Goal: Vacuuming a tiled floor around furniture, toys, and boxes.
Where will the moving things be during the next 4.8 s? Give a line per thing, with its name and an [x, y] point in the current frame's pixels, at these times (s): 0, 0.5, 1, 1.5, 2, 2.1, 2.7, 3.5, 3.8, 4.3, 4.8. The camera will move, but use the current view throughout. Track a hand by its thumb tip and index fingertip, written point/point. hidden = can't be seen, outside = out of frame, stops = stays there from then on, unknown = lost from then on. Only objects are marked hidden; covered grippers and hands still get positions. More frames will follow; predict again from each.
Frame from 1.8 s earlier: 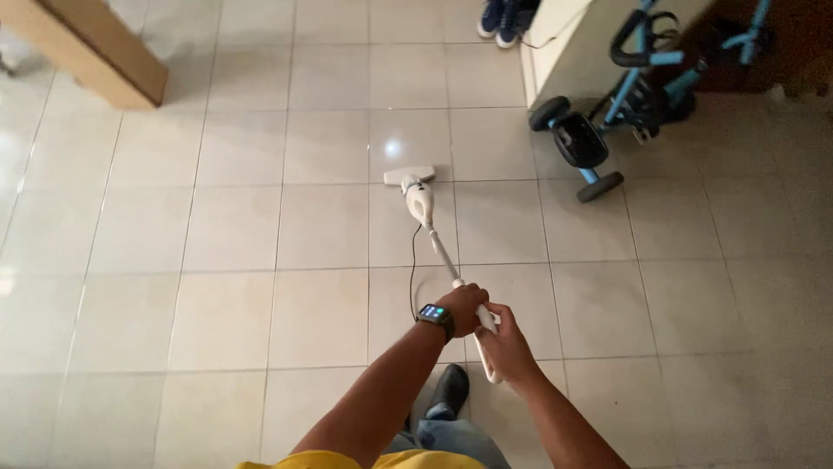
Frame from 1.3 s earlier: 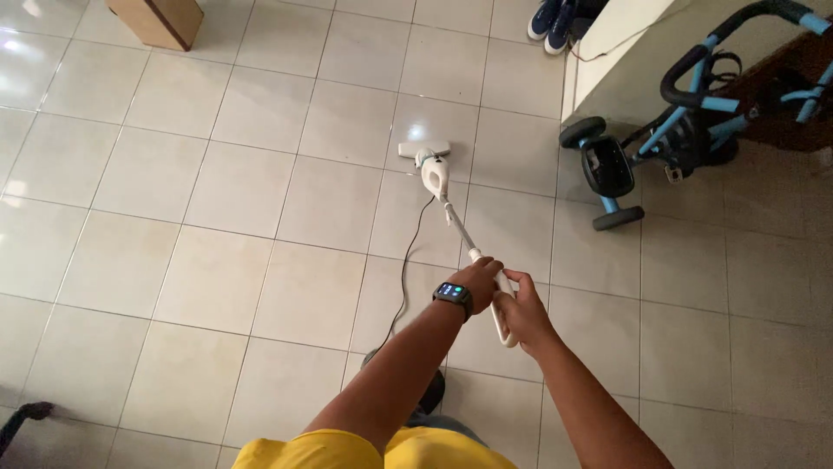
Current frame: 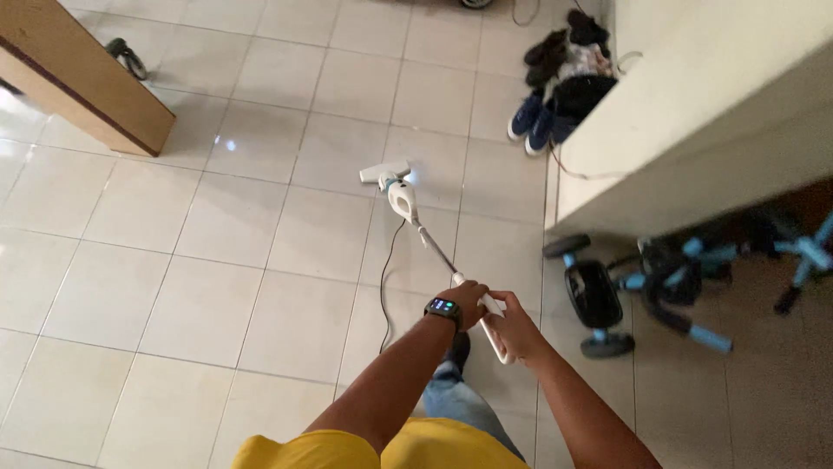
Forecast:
white corded stick vacuum: [428, 238] [447, 162] [409, 88] [372, 31] outside outside outside outside outside outside outside
left hand: [485, 311]/[484, 294] [491, 211]/[489, 199] [459, 133]/[455, 124] [418, 79]/[415, 70] [383, 15]/[377, 3] [379, 4]/outside outside outside outside outside outside
right hand: [485, 313]/[490, 296] [498, 210]/[498, 199] [462, 127]/[462, 120] [420, 75]/[421, 66] [384, 11]/[386, 5] outside outside outside outside outside outside

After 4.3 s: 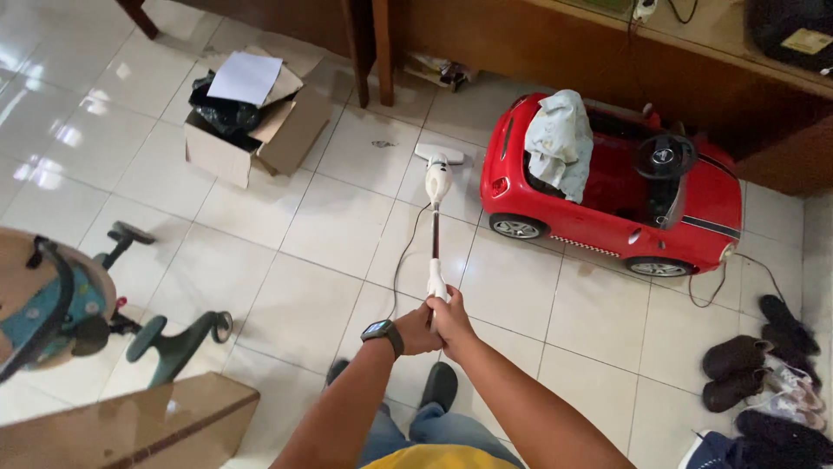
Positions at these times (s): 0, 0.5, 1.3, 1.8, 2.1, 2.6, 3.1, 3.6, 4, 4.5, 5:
white corded stick vacuum: [436, 227] [389, 168] [381, 96] [409, 65] [415, 53] [396, 47] [374, 72] [364, 77] [386, 47] [418, 13] [411, 25]
left hand: [444, 345]/[432, 314] [358, 269]/[368, 237] [330, 175]/[349, 148] [358, 137]/[374, 115] [364, 118]/[378, 96] [337, 87]/[367, 78] [332, 134]/[359, 123] [311, 134]/[348, 118] [335, 94]/[364, 90] [369, 45]/[398, 41] [369, 71]/[385, 70]
right hand: [431, 299]/[444, 287] [363, 229]/[383, 226] [349, 139]/[364, 150] [373, 107]/[390, 119] [386, 92]/[400, 92] [366, 84]/[379, 88] [325, 102]/[339, 107] [297, 98]/[323, 104] [321, 59]/[336, 63] [373, 26]/[386, 34] [362, 31]/[373, 53]

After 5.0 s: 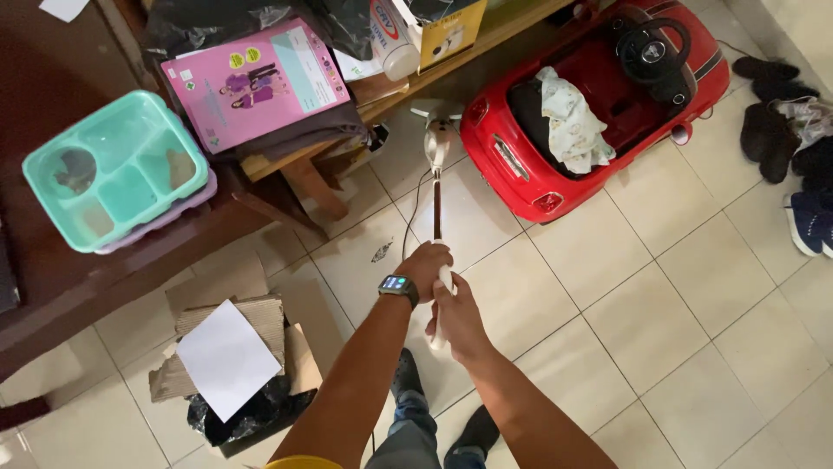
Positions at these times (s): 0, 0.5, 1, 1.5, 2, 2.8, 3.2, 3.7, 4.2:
white corded stick vacuum: [437, 203] [475, 293] [535, 365] [535, 311] [520, 245] [536, 281] [530, 281] [568, 328] [511, 358]
left hand: [440, 284]/[449, 265] [505, 384]/[506, 362] [614, 468]/[602, 442] [619, 383]/[606, 359] [608, 328]/[590, 311] [667, 330]/[633, 313] [645, 323]/[621, 305] [736, 354]/[688, 330] [638, 350]/[608, 330]
right hand: [438, 282]/[445, 276] [516, 400]/[507, 379] outside/[614, 450] [638, 395]/[622, 378] [620, 326]/[603, 319] [680, 331]/[663, 315] [668, 333]/[649, 315] [742, 351]/[715, 337] [655, 362]/[630, 340]

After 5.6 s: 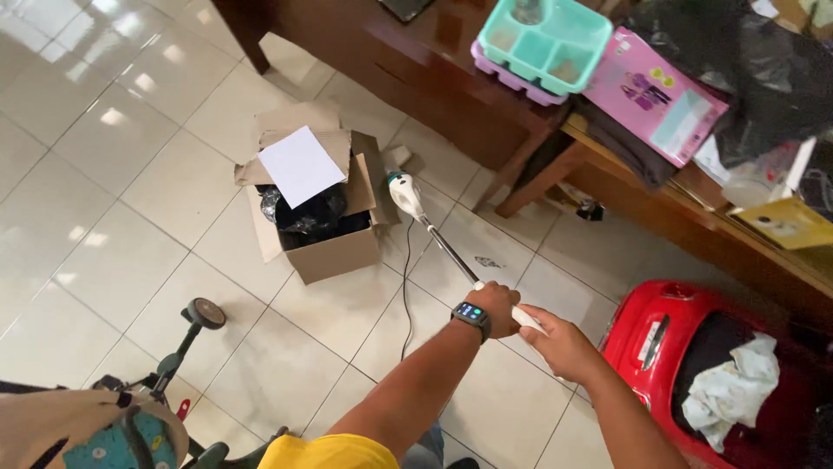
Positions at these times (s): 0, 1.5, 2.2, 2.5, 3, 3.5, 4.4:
white corded stick vacuum: [442, 244] [459, 353] [438, 385] [423, 322] [416, 245] [423, 266] [453, 372]
left hand: [517, 328]/[511, 305] [509, 446]/[513, 415] outside/[444, 411] [440, 410]/[430, 358] [428, 328]/[423, 287] [445, 354]/[444, 313] [487, 466]/[481, 413]
right hand: [523, 330]/[519, 311] [515, 465]/[516, 436] outside [438, 434]/[437, 411] [425, 330]/[426, 314] [442, 358]/[442, 341] outside/[488, 457]

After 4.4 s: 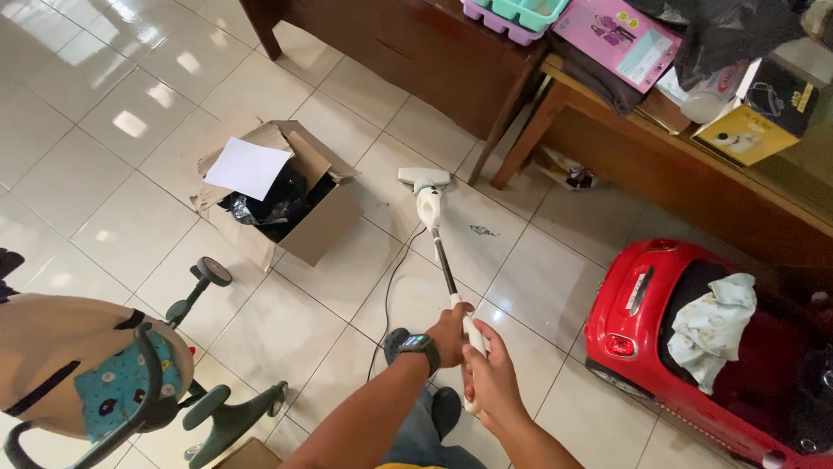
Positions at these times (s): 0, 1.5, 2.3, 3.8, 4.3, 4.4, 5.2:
white corded stick vacuum: [442, 258] [434, 99] [441, 68] [332, 8] [331, 3] outside outside
left hand: [474, 347]/[470, 305] [501, 143]/[485, 132] [509, 103]/[488, 97] [395, 44]/[383, 40] [389, 48]/[376, 37] [388, 43]/[375, 33] [393, 21]/[378, 12]
right hand: [467, 348]/[474, 325] [504, 136]/[494, 128] [517, 91]/[503, 85] [388, 27]/[383, 25] [376, 21]/[371, 18] [375, 13]/[370, 10] outside

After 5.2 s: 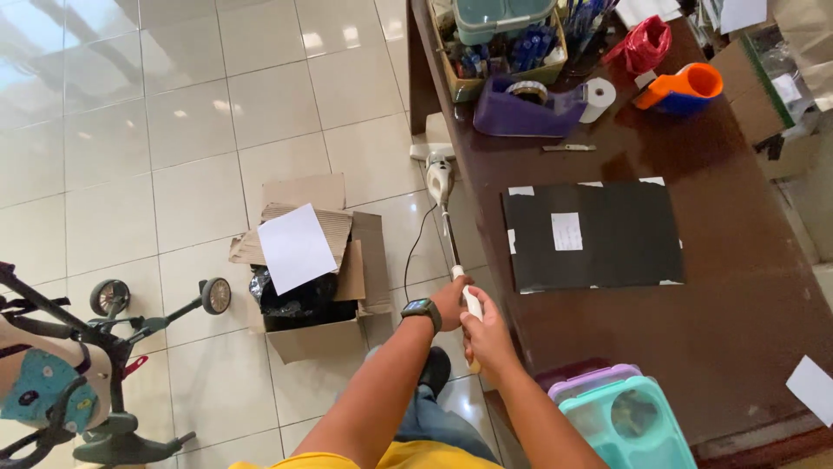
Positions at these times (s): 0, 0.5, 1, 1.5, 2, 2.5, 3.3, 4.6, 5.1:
white corded stick vacuum: [450, 234] [455, 236] [458, 235] [434, 229] [362, 185] [323, 163] [334, 171] [317, 77] [321, 99]
left hand: [472, 310]/[470, 279] [478, 316]/[475, 283] [476, 313]/[475, 278] [459, 311]/[461, 284] [394, 276]/[400, 255] [355, 246]/[361, 229] [348, 250]/[355, 232] [324, 157]/[338, 130] [334, 190]/[343, 161]
right hand: [463, 315]/[467, 290] [468, 320]/[470, 295] [473, 318]/[473, 292] [455, 320]/[459, 287] [375, 273]/[387, 250] [329, 239]/[343, 218] [332, 240]/[345, 228] [300, 126]/[311, 120] [295, 152]/[306, 147]

